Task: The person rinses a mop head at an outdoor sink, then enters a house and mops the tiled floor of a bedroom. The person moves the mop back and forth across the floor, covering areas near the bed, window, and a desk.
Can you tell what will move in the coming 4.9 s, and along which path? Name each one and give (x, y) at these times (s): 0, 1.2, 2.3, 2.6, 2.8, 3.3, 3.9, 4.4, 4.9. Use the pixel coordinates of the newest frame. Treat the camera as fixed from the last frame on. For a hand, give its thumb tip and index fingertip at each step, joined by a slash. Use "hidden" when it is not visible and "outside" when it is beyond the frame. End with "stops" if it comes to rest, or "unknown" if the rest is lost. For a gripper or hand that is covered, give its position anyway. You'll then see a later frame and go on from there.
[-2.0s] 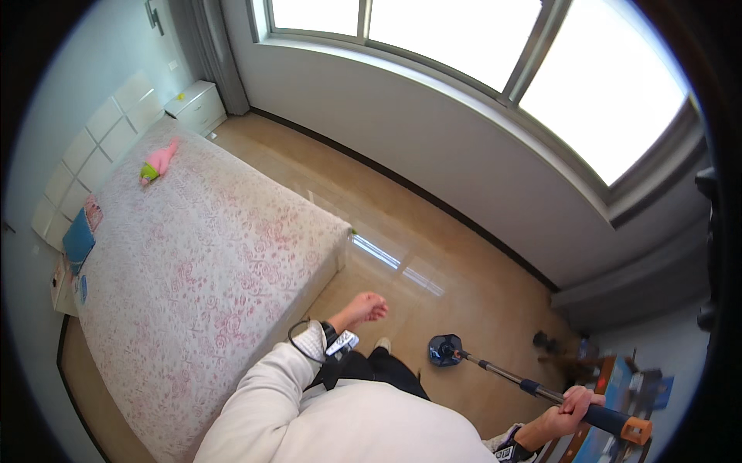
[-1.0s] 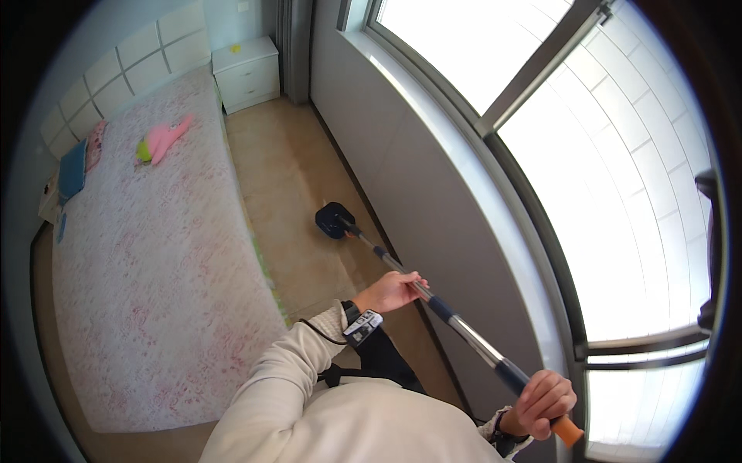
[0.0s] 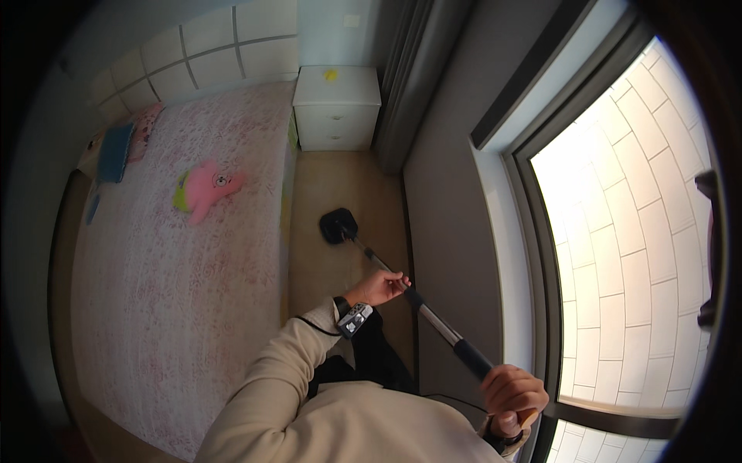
blue-headed mop with metal handle: (401, 285) (362, 183) (452, 300) (419, 207) (398, 167) (428, 184) (421, 338) (412, 418) (416, 304)
left hand: (400, 273)/(403, 275) (363, 198)/(356, 199) (444, 299)/(437, 303) (403, 210)/(399, 214) (384, 176)/(381, 177) (415, 192)/(410, 189) (408, 331)/(406, 326) (398, 414)/(395, 413) (401, 283)/(400, 285)
right hand: (501, 416)/(500, 410) (424, 202)/(426, 203) (549, 426)/(550, 425) (502, 267)/(488, 273) (452, 208)/(447, 204) (462, 236)/(460, 226) outside outside (420, 416)/(426, 418)

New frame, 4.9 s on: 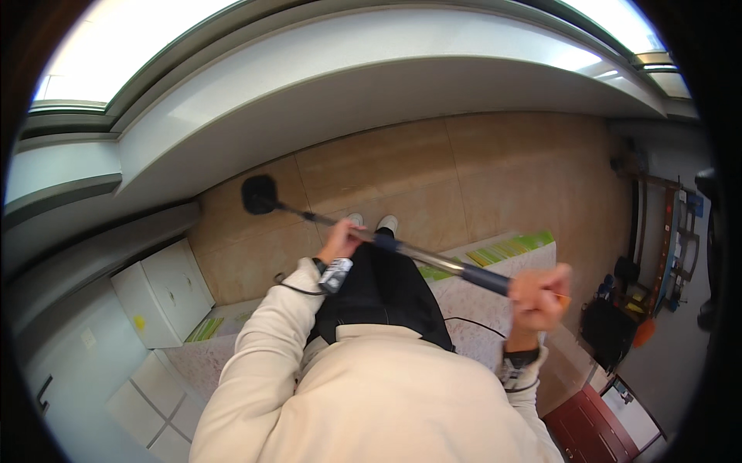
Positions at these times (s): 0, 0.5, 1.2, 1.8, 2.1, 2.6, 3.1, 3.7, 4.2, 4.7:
blue-headed mop with metal handle: (377, 238) (494, 242) (597, 268) (496, 198) (600, 213) (631, 215) (581, 190) (568, 242) (616, 228) (654, 216)
left hand: (350, 223)/(353, 225) (450, 226)/(451, 230) (563, 248)/(563, 252) (431, 187)/(431, 189) (555, 194)/(555, 195) (606, 199)/(605, 203) (534, 186)/(536, 188) (520, 242)/(514, 247) (573, 227)/(572, 230) (621, 209)/(623, 212)
right hand: (542, 296)/(547, 292) (630, 316)/(628, 319) (670, 363)/(671, 361) (622, 249)/(625, 251) (673, 290)/(674, 291) (688, 286)/(689, 286) (669, 176)/(671, 178) (651, 205)/(652, 203) (676, 197)/(677, 196) (709, 199)/(709, 201)

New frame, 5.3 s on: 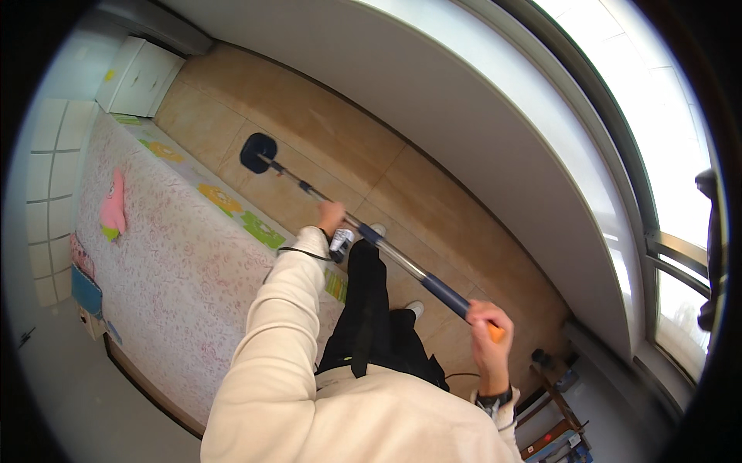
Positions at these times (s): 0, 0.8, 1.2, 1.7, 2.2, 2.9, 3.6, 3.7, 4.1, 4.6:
blue-headed mop with metal handle: (361, 227) (515, 424) (478, 310) (339, 208) (424, 300) (496, 370) (542, 418) (540, 410) (458, 324) (334, 224)
left hand: (335, 204)/(338, 211) (515, 399)/(510, 402) (460, 273)/(458, 275) (325, 191)/(326, 190) (394, 280)/(391, 273) (472, 336)/(472, 345) (539, 390)/(535, 394) (534, 384)/(531, 388) (432, 281)/(433, 287) (316, 201)/(319, 205)
right hand: (475, 321)/(474, 320) outside (546, 399)/(548, 398) (429, 283)/(426, 281) (515, 362)/(513, 360) (563, 419)/(562, 419) outside outside (562, 398)/(561, 401) (460, 280)/(463, 279)

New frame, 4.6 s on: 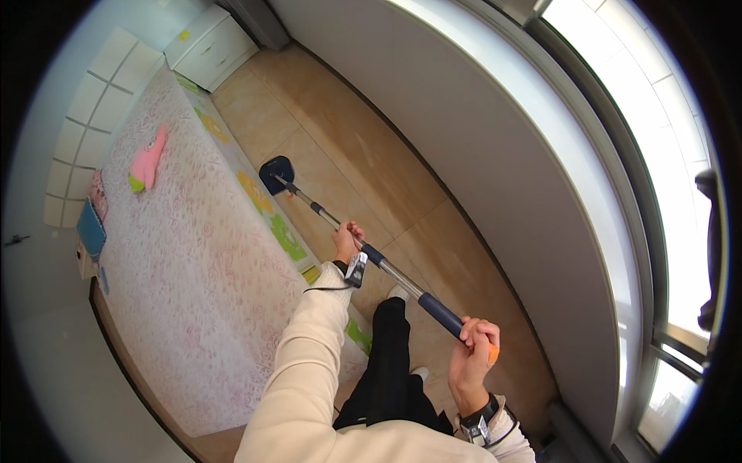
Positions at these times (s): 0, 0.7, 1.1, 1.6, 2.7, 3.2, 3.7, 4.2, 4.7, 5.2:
blue-headed mop with metal handle: (363, 247) (464, 321) (491, 425) outside outside outside (528, 439) (556, 449) outside outside
left hand: (347, 221)/(348, 226) (450, 291)/(427, 277) (491, 398)/(483, 384) (488, 456)/(483, 456) (511, 454)/(507, 456) outside (511, 390)/(507, 393) (540, 412)/(537, 413) (537, 458)/(534, 459) outside
right hand: (478, 329)/(482, 328) (532, 427)/(532, 418) outside outside outside outside outside outside outside outside

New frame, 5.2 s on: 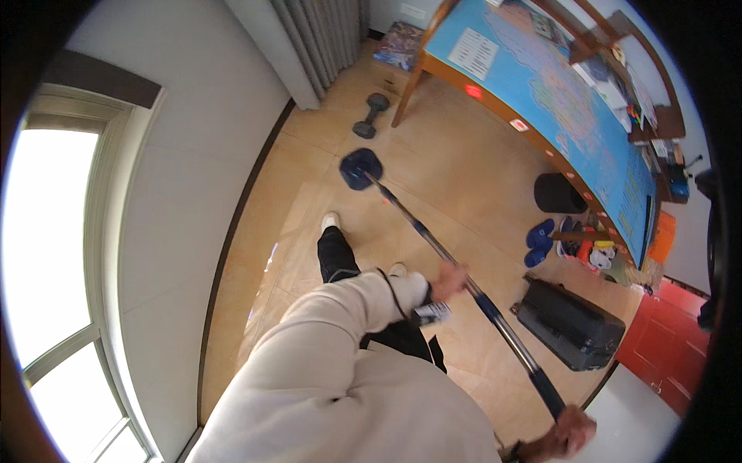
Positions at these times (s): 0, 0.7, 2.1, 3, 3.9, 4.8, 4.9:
blue-headed mop with metal handle: (477, 294) (446, 305) (480, 385) (317, 429) (377, 406) (258, 414) (256, 411)
left hand: (467, 265)/(464, 275) (433, 278)/(435, 285) (473, 351)/(475, 355) (313, 394)/(315, 394) (370, 368)/(375, 370) (270, 392)/(273, 392) (269, 388)/(271, 388)
right hand: (577, 430)/(572, 427) (592, 395)/(601, 378) (566, 459)/(564, 459) outside outside (252, 432)/(252, 435) (247, 431)/(247, 434)

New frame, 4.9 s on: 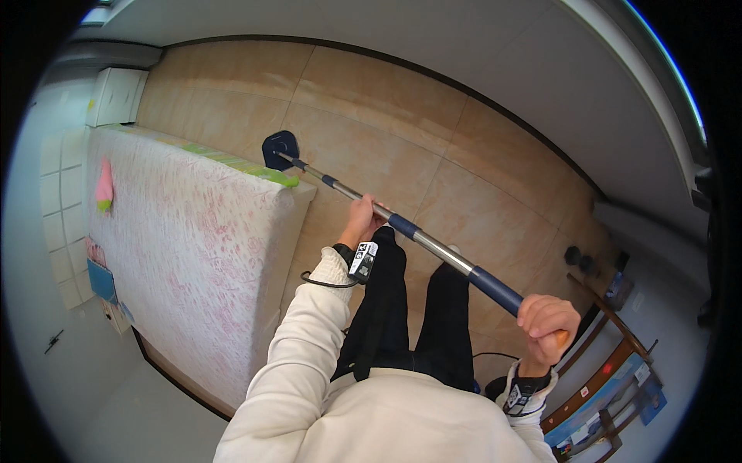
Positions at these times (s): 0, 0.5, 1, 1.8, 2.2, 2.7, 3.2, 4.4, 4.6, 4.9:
blue-headed mop with metal handle: (391, 218) (478, 263) (453, 283) (453, 327) (462, 331) (458, 337) (452, 323) (456, 378) (473, 366) (527, 359)
left hand: (373, 196)/(375, 200) (446, 222)/(449, 226) (426, 221)/(428, 226) (424, 246)/(429, 249) (440, 255)/(447, 264) (427, 262)/(433, 271) (403, 263)/(410, 265) (412, 334)/(418, 338) (419, 323)/(424, 329) (455, 313)/(461, 318)
right hand: (537, 330)/(538, 335) (598, 369)/(600, 376) (574, 419)/(571, 421) (554, 457)/(555, 455) outside outside/(638, 458) (665, 380)/(663, 371) (638, 381)/(630, 382) (651, 374)/(647, 380) (649, 390)/(649, 392)

